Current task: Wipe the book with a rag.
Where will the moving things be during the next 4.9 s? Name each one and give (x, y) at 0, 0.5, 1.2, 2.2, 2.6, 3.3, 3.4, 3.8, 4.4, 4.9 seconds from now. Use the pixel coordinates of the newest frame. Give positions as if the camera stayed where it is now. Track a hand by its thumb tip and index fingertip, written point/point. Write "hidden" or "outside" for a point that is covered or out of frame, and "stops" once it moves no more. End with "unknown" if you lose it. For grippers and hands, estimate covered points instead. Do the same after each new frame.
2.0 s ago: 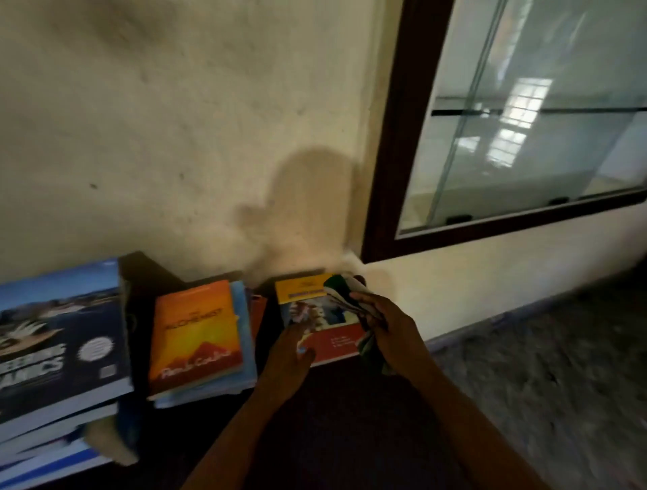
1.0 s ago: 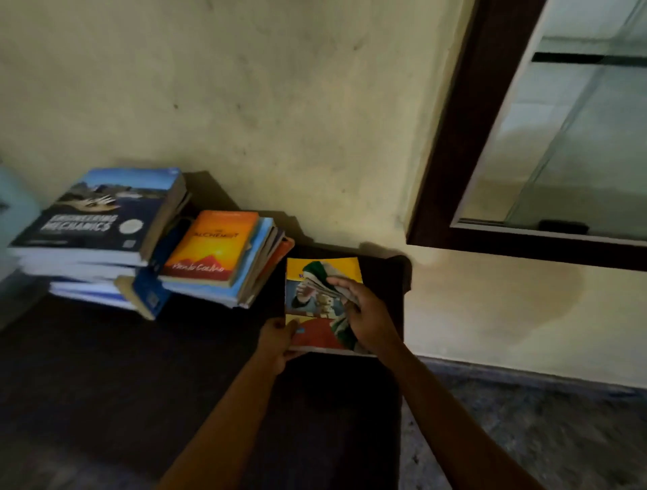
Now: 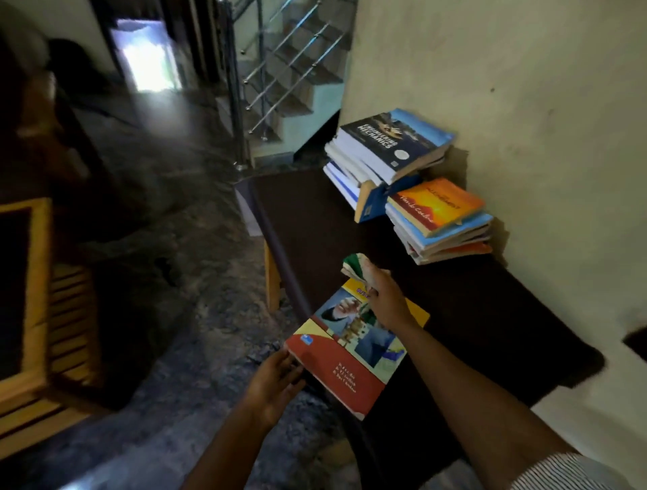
green and white striped rag: (359, 273) (310, 349) (348, 361) (402, 321) (357, 273) (387, 289) (385, 296) (354, 359) (426, 219) (453, 124)
yellow and red Business Statistics book: (356, 341) (362, 335) (364, 337) (356, 336) (357, 337) (353, 336) (356, 335) (356, 331) (352, 198) (414, 48)
left hand: (288, 349)/(302, 351) (256, 357)/(299, 353) (300, 351)/(316, 353) (336, 387)/(338, 353) (280, 357)/(305, 357) (273, 364)/(306, 358) (276, 361)/(306, 359) (311, 347)/(319, 349) (308, 212)/(307, 197) (370, 76)/(383, 45)
right hand: (371, 291)/(366, 262) (302, 368)/(287, 348) (351, 399)/(330, 370) (410, 323)/(400, 300) (355, 287)/(345, 263) (386, 305)/(374, 276) (382, 325)/(369, 292) (370, 370)/(345, 349) (435, 222)/(429, 193) (462, 132)/(460, 99)

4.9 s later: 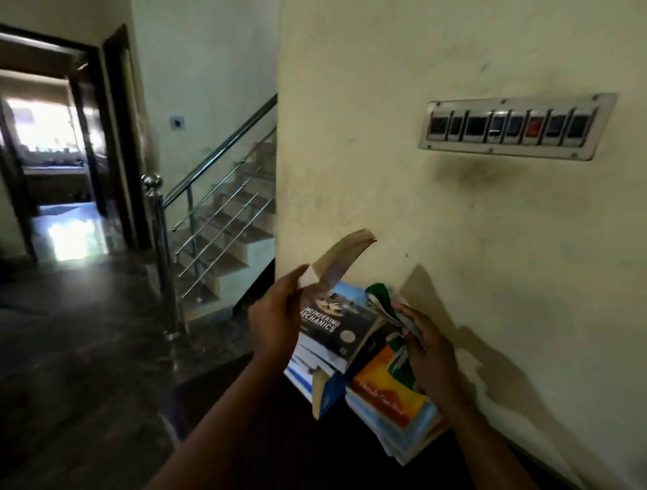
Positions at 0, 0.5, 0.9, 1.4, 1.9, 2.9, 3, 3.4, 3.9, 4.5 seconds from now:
green and white striped rag: (394, 325) (388, 344) (388, 384) (394, 418) (410, 479) outside outside outside outside outside
yellow and red Business Statistics book: (337, 261) (336, 307) stops
blue Robin Sharma book: (329, 389) (329, 389) (326, 384) (312, 436) (334, 469) outside outside outside outside outside
left hand: (301, 294)/(307, 268) (321, 340)/(338, 324) (326, 395)/(317, 375) (284, 446)/(283, 447) (302, 489)/(309, 472) outside outside outside outside outside
right hand: (405, 330)/(393, 303) (402, 358)/(388, 329) (397, 397)/(386, 368) (398, 423)/(386, 393) (415, 485)/(404, 447) outside outside outside/(355, 484) outside outside

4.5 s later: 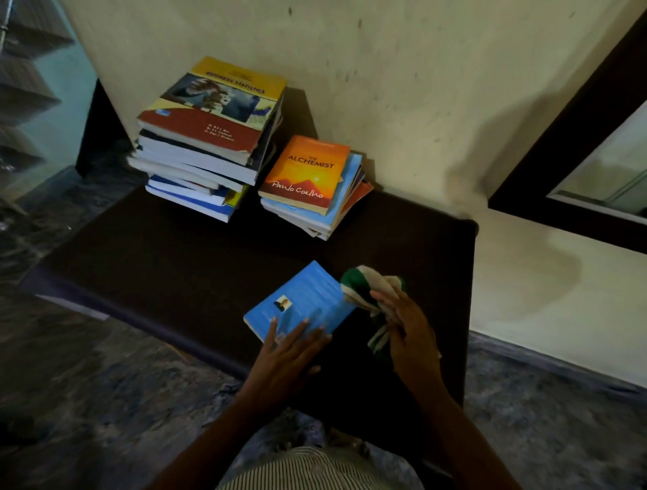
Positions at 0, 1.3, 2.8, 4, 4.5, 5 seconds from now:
green and white striped rag: (376, 298) (319, 327) (521, 249) (407, 233) (345, 265) (286, 320)
blue Robin Sharma book: (301, 307) (302, 316) (440, 234) stops
orange The Alchemist book: (306, 173) (306, 173) (306, 173) (288, 203) (314, 316) (312, 306)
left hand: (316, 356)/(323, 329) (281, 315)/(257, 292) (452, 263)/(450, 233) (293, 214)/(272, 227) (289, 360)/(290, 356) (253, 435)/(254, 426)
right hand: (390, 319)/(377, 290) (345, 347)/(333, 319) (526, 256)/(527, 228) (415, 238)/(406, 212) (350, 265)/(332, 244) (305, 363)/(274, 338)

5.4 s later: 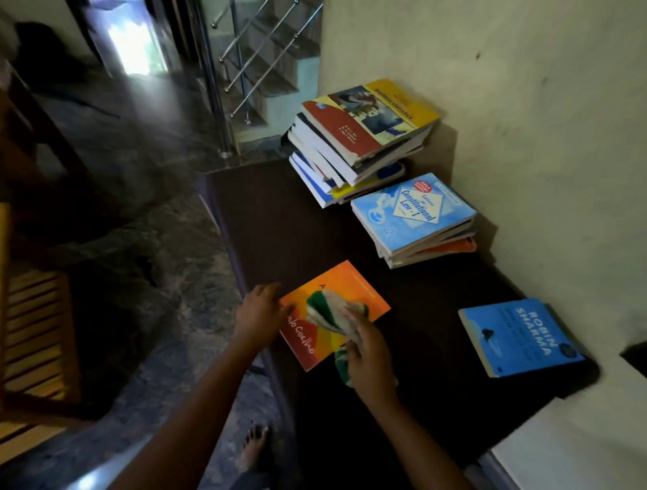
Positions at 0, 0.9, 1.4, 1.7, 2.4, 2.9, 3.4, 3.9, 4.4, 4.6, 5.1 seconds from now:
green and white striped rag: (337, 321) (455, 367) (403, 317) (348, 363) (481, 382) (613, 375) (540, 331) (478, 302) (488, 310) (493, 315) (436, 306)
orange The Alchemist book: (329, 313) (390, 359) (392, 377) (392, 377) (402, 352) (537, 335) (522, 331) stops
light blue Constitutional Law book: (413, 212) (413, 212) (413, 212) (413, 212) (413, 212) (413, 212) (413, 212) (410, 212) (403, 255) (401, 327) (388, 358)
left hand: (291, 302)/(275, 283) (382, 406)/(375, 365) (320, 372)/(293, 342) (311, 367)/(296, 345) (389, 364)/(401, 328) (511, 300)/(503, 303) (405, 274)/(407, 279) (396, 228)/(371, 236) (379, 266)/(374, 259) (372, 345)/(375, 341) (297, 330)/(263, 323)
right hand: (349, 340)/(341, 306) (456, 383)/(465, 352) (385, 345)/(389, 303) (336, 402)/(325, 364) (497, 412)/(491, 365) (639, 408)/(627, 362) (555, 352)/(555, 318) (489, 319)/(488, 286) (503, 327)/(499, 293) (502, 335)/(503, 299) (443, 323)/(440, 292)

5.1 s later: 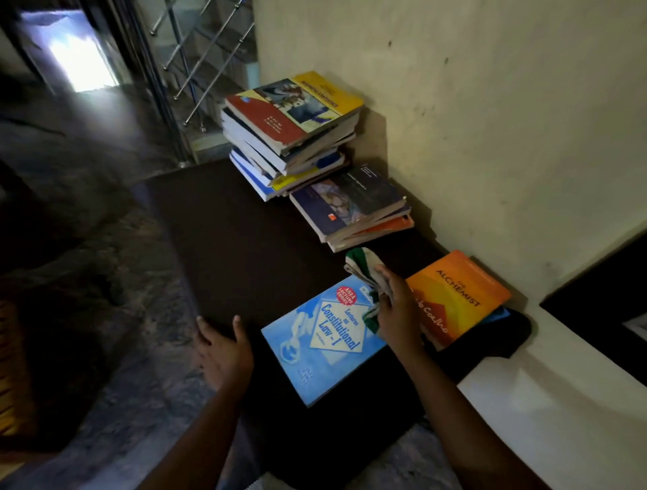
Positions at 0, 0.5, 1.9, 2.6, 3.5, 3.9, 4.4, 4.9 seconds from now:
green and white striped rag: (370, 280) (336, 295) (418, 320) (336, 345) (304, 315) (268, 372) (415, 353) (474, 335)
light blue Constitutional Law book: (329, 336) (329, 336) (330, 318) (326, 338) (326, 338) (326, 338) (326, 331) (351, 314)
left hand: (237, 319)/(204, 318) (232, 315)/(194, 319) (316, 359)/(320, 341) (287, 415)/(256, 359) (282, 416)/(256, 360) (238, 429)/(218, 379) (340, 392)/(332, 355) (336, 288)/(346, 294)
right hand: (378, 295)/(373, 266) (328, 332)/(329, 293) (424, 335)/(429, 301) (320, 402)/(310, 350) (297, 349)/(282, 313) (278, 394)/(250, 363) (427, 370)/(421, 334) (479, 352)/(482, 315)

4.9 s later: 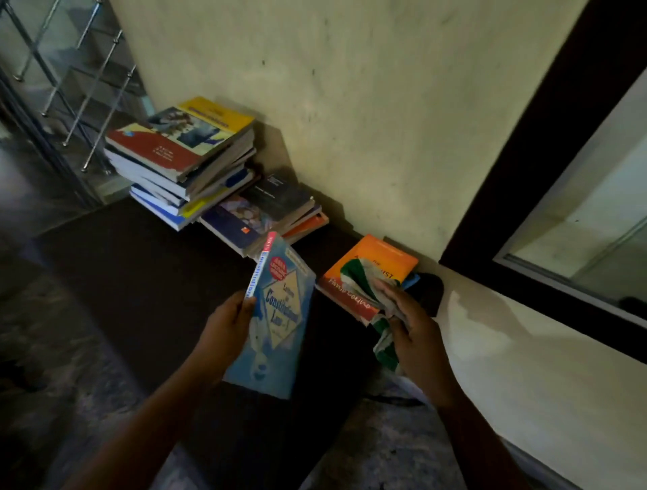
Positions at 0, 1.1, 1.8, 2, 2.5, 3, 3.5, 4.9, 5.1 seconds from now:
green and white striped rag: (376, 301) (339, 249) (314, 267) (281, 281) (266, 295) (202, 381) (245, 292) (302, 300) (295, 305)
light blue Constitutional Law book: (275, 315) (369, 266) stops
dark navy book with cover picture: (258, 210) (258, 210) (240, 247) (231, 320) (230, 351) (233, 346) (230, 356) (249, 329) (249, 340)
left hand: (250, 294)/(263, 297) (207, 258)/(223, 262) (221, 273)/(220, 272) (211, 363)/(216, 359) (119, 437)/(126, 424) (141, 373)/(122, 364) (176, 357)/(167, 340) (254, 381)/(245, 359) (196, 372)/(166, 358)
right hand: (385, 315)/(376, 282) (348, 257)/(336, 232) (328, 277)/(312, 251) (299, 291)/(276, 264) (275, 313)/(255, 289) (224, 395)/(187, 381) (240, 322)/(224, 296) (317, 319)/(298, 290) (310, 320)/(290, 293)

